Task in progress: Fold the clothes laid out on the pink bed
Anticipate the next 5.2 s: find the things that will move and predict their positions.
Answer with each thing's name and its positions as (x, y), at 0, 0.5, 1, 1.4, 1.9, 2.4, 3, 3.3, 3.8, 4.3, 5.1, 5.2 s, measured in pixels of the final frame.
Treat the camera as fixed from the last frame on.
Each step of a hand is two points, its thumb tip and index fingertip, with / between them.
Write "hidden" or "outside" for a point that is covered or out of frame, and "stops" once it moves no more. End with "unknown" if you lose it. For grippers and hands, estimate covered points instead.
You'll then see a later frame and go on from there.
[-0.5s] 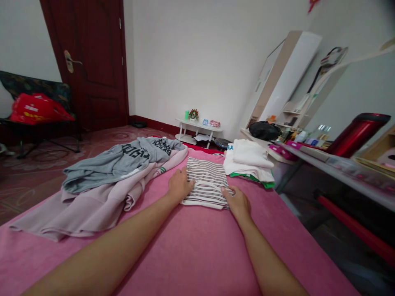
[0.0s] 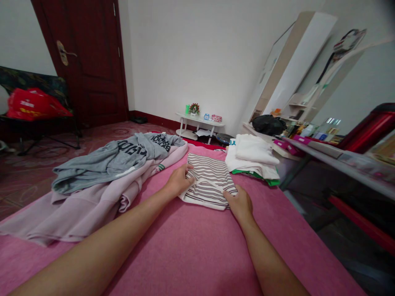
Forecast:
black-and-white striped top: (208, 181) (211, 172) (224, 153) (257, 128) (255, 136) (253, 144) (256, 149) stops
left hand: (193, 179)/(193, 168) (211, 177)/(214, 172) (197, 172)/(197, 168) (202, 179)/(200, 172) (202, 182)/(202, 172) (202, 183)/(203, 173) (201, 185)/(204, 174) (200, 186)/(205, 181) (200, 192)/(207, 192) stops
right hand: (225, 191)/(228, 190) (207, 185)/(213, 173) (229, 149)/(228, 142) (258, 130)/(259, 124) unknown

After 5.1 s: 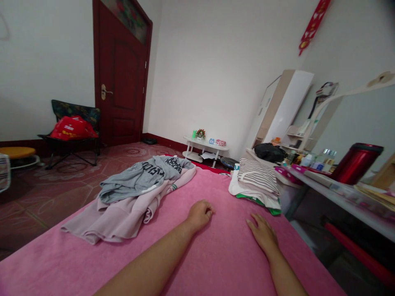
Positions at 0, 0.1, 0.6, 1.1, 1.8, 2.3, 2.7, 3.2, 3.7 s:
gray long-sleeve shirt with black lettering: (143, 177) (143, 177) (143, 177) (143, 177) (143, 177) (143, 177) (143, 177) (151, 172) (215, 223)
left hand: (209, 213)/(214, 213) (209, 212)/(214, 213) (209, 210)/(214, 211) (209, 209)/(214, 209) (209, 209)/(214, 210) (205, 249)/(212, 231) (151, 178)/(143, 167) (146, 167)/(141, 166) (269, 228)/(262, 217)
right hand: (249, 219)/(252, 214) (249, 219)/(252, 214) (250, 219)/(251, 214) (250, 219)/(250, 214) (235, 219)/(235, 213) (218, 220)/(216, 211) (218, 218)/(216, 211) (219, 219)/(216, 212) (267, 211)/(251, 208)

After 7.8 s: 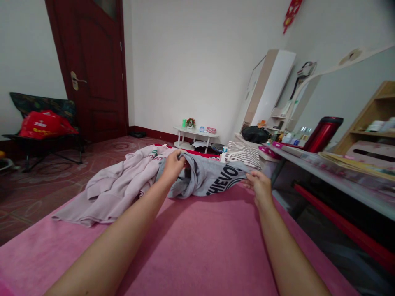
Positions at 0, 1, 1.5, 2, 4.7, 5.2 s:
gray long-sleeve shirt with black lettering: (207, 176) (196, 218) (207, 191) (214, 175) (197, 192) (200, 173)
left hand: (188, 158)/(189, 157) (217, 161)/(216, 155) (229, 172)/(229, 165) (188, 157)/(187, 154) (182, 187)/(185, 179) (165, 160)/(162, 155)
right hand: (243, 171)/(245, 173) (189, 208)/(185, 204) unknown

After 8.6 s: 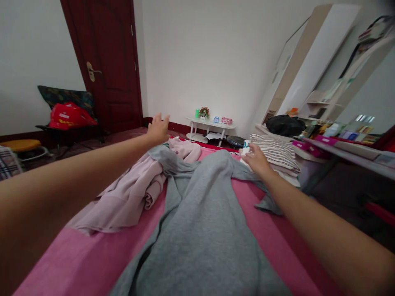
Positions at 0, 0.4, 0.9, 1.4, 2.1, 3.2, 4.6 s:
gray long-sleeve shirt with black lettering: (207, 218) (207, 218) (210, 253) (198, 247) (210, 222) (202, 203) (202, 245)
left hand: (170, 136)/(169, 118) (150, 212)/(175, 215) unknown
right hand: (240, 161)/(242, 148) (254, 227)/(238, 216) outside unknown

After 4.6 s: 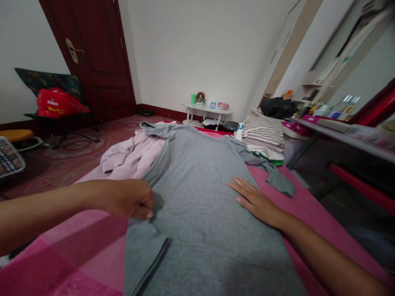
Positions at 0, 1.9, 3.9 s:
gray long-sleeve shirt with black lettering: (201, 197) (195, 181) (209, 164)
left hand: (151, 218)/(139, 226) (156, 116)/(152, 118) (211, 205)/(198, 212)
right hand: (236, 200)/(229, 185) (202, 176)/(199, 177) unknown

